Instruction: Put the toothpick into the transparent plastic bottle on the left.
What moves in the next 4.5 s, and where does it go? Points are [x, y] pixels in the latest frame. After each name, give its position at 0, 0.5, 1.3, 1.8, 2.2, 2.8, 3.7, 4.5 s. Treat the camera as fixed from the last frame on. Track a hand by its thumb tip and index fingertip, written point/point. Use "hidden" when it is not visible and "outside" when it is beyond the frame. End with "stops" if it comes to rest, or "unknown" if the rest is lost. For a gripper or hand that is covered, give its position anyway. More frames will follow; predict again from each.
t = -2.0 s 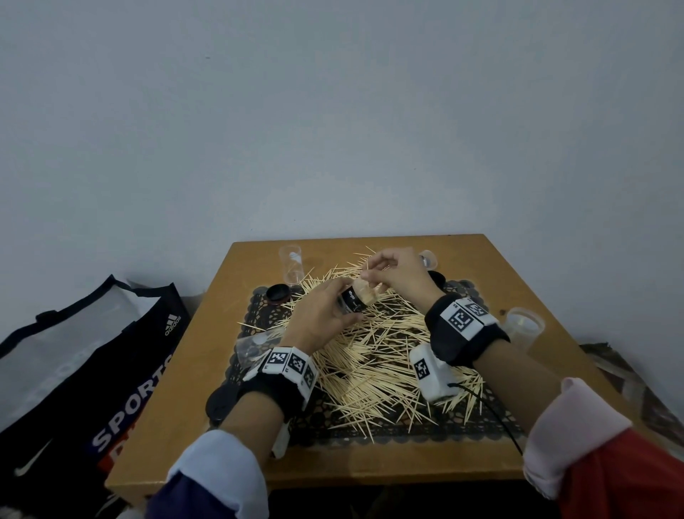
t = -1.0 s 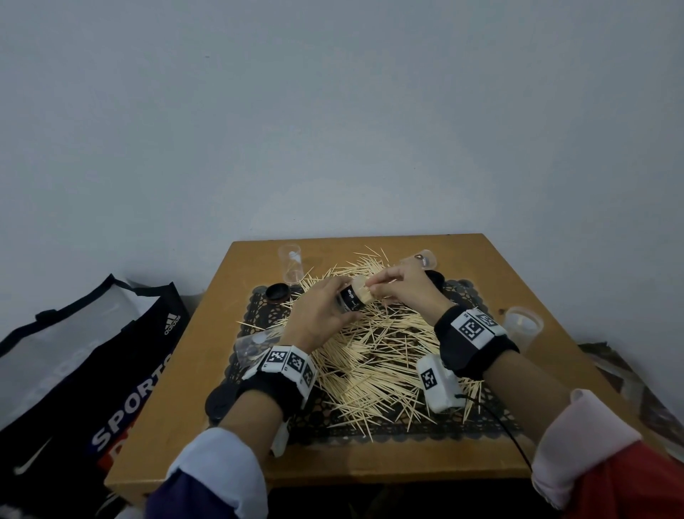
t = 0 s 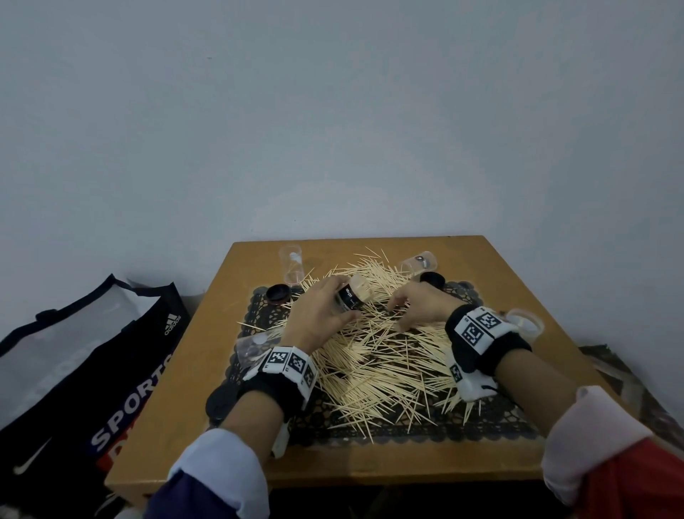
small bunch of wooden toothpicks: hidden hidden hidden [396, 279] [390, 263] [373, 262] hidden hidden
right hand: [396, 328]/[387, 311] [402, 334]/[397, 314] [401, 317]/[404, 312] [391, 290]/[394, 290] [389, 256]/[387, 253] [366, 262]/[366, 262] [375, 262]/[361, 262] [377, 261]/[389, 251]

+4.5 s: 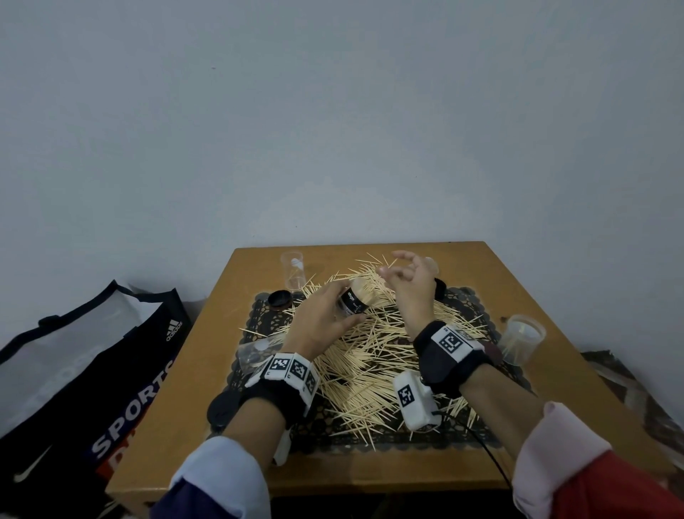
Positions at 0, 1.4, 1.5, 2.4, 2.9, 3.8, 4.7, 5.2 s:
few wooden toothpicks: hidden hidden hidden hidden hidden [396, 280] [381, 283] [373, 284]
right hand: [379, 268]/[391, 257] [369, 335]/[374, 320] [370, 338]/[378, 321] [383, 338]/[383, 311] [381, 329]/[387, 326] [396, 286]/[395, 283] [380, 289]/[358, 273] [370, 292]/[368, 284]

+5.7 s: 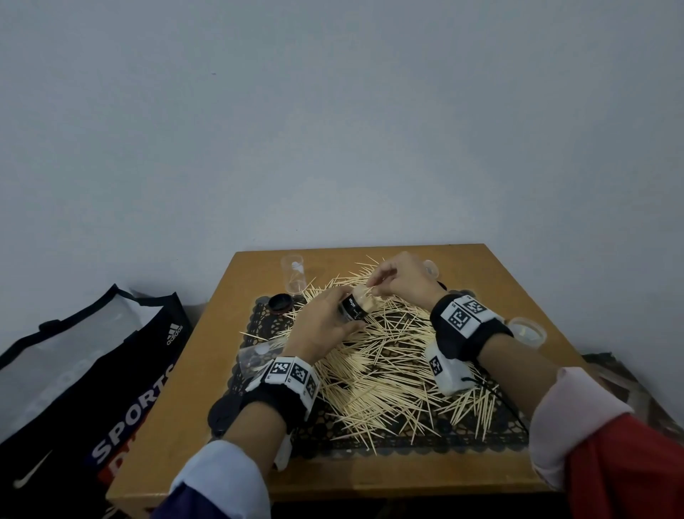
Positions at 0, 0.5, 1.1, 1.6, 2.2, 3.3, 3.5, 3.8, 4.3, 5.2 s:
clear plastic toothpick bottle with black label: [356, 304] [357, 303] [358, 306] [355, 299] [348, 298] [351, 300] [348, 298] [348, 300] [342, 298] [337, 294]
left hand: [367, 324]/[354, 290] [368, 322]/[354, 290] [368, 325]/[355, 291] [367, 317]/[350, 286] [354, 317]/[340, 267] [356, 319]/[342, 288] [355, 314]/[340, 285] [356, 317]/[339, 288] [350, 313]/[332, 286] [342, 310]/[324, 285]
right hand: [374, 295]/[369, 286] [365, 286]/[362, 282] [374, 287]/[371, 281] [359, 275]/[355, 274] [360, 312]/[354, 280] [373, 304]/[375, 286] [368, 360]/[372, 312] [374, 344]/[374, 318] [363, 354]/[360, 317] [381, 313]/[386, 316]

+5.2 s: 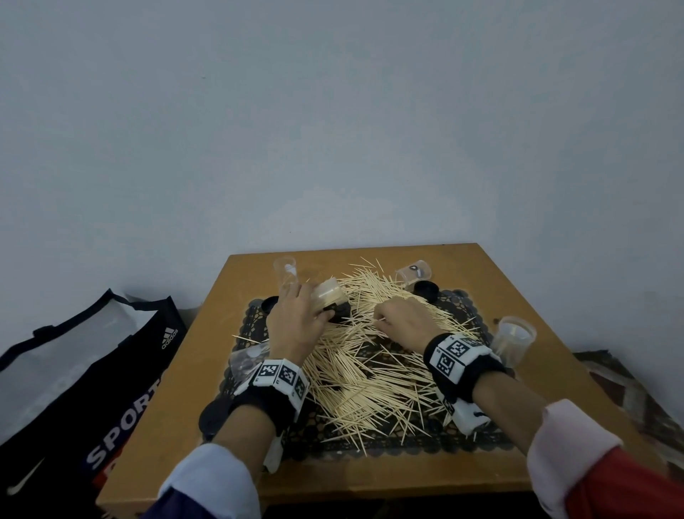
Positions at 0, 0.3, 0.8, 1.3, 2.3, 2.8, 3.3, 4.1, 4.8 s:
clear plastic toothpick bottle with black label: [329, 296] [329, 297] [348, 304] [351, 304] [356, 311] [352, 308] [342, 303] [342, 304] [337, 300]
few wooden toothpicks: [371, 321] [374, 305] [366, 298] hidden hidden hidden hidden hidden hidden
left hand: [334, 312]/[316, 287] [333, 313]/[317, 285] [351, 323]/[337, 291] [357, 320]/[340, 290] [362, 331]/[349, 299] [357, 326]/[342, 293] [350, 318]/[332, 291] [351, 320]/[334, 292] [346, 314]/[329, 286]
right hand: [373, 314]/[378, 317] [377, 302]/[381, 303] [368, 296]/[369, 295] [376, 299]/[360, 285] [377, 299]/[356, 276] [381, 286]/[365, 271] [382, 333]/[380, 306] [387, 332]/[404, 326] [381, 294]/[387, 298]

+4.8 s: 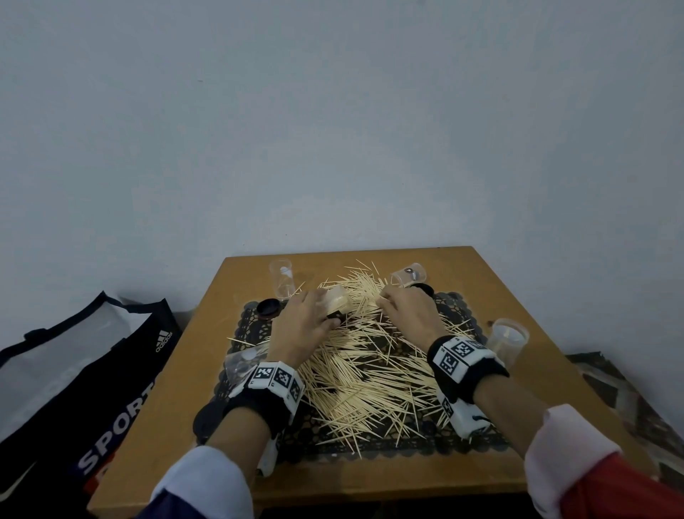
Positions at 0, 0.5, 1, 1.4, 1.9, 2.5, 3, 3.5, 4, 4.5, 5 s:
clear plastic toothpick bottle with black label: [332, 303] [346, 310] [349, 312] [354, 317] [345, 307] [339, 303] stops
left hand: [342, 317]/[324, 288] [351, 325]/[335, 294] [356, 327]/[340, 300] [360, 335]/[349, 305] [356, 322]/[338, 294] [350, 317]/[328, 289] [350, 319]/[330, 292] [351, 320]/[330, 294] [352, 323]/[331, 296] [348, 319]/[328, 296] [346, 317]/[328, 292]
right hand: [376, 297]/[383, 301] [368, 297]/[368, 300] [379, 306]/[358, 295] [376, 299]/[365, 297] [379, 304]/[369, 264] [373, 335]/[386, 301] [390, 319]/[397, 310] [392, 324]/[402, 317] [394, 324]/[396, 317] [389, 297]/[388, 304] [384, 293]/[378, 290]

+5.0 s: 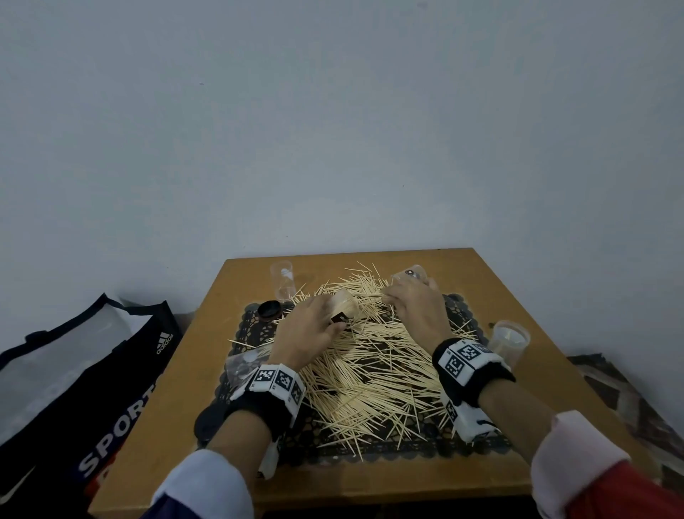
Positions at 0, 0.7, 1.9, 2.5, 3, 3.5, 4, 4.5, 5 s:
clear plastic toothpick bottle with black label: [340, 307] [348, 316] [355, 322] [356, 323] [348, 311] [346, 311] [344, 312] [334, 305] [340, 309]
few wooden toothpicks: [378, 296] [370, 303] [371, 308] [375, 307] hidden hidden hidden hidden hidden
few wooden toothpicks: hidden hidden hidden hidden hidden hidden [374, 334] [368, 305] [377, 294]
left hand: [347, 319]/[329, 294] [360, 327]/[340, 299] [363, 335]/[352, 311] [366, 336]/[352, 311] [357, 324]/[341, 307] [354, 324]/[334, 299] [353, 324]/[333, 299] [340, 317]/[324, 290] [348, 321]/[332, 293]
right hand: [385, 295]/[379, 292] [384, 305]/[375, 299] [379, 306]/[366, 305] [379, 308]/[368, 303] [380, 316]/[354, 291] [367, 345]/[371, 322] [379, 331]/[385, 331] [377, 301]/[381, 306] [383, 289]/[385, 291]

